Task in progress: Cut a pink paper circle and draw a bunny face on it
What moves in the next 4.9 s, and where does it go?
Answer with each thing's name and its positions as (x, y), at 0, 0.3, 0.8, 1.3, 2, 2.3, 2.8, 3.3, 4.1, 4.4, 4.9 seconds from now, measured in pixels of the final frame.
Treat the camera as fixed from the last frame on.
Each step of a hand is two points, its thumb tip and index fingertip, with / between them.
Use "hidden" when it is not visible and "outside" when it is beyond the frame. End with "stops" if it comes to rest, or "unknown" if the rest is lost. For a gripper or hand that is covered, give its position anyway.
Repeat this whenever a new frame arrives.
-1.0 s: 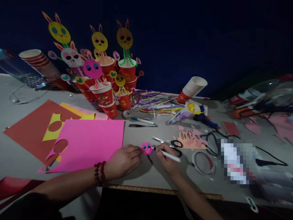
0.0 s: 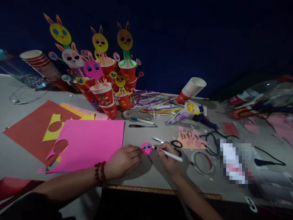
white marker pen: (168, 155) (168, 155) (162, 157) (161, 156) (160, 156) (161, 156) (160, 155) (160, 155) (162, 155) (162, 155) (166, 153)
right hand: (160, 148)/(160, 153) (158, 149)/(158, 151) (153, 150)/(153, 155) (152, 151)/(152, 155) (151, 150)/(152, 155) (152, 150)/(152, 155) (152, 150)/(152, 155) (151, 150)/(152, 155) (153, 149)/(153, 154) (153, 149)/(153, 154) (158, 148)/(158, 151)

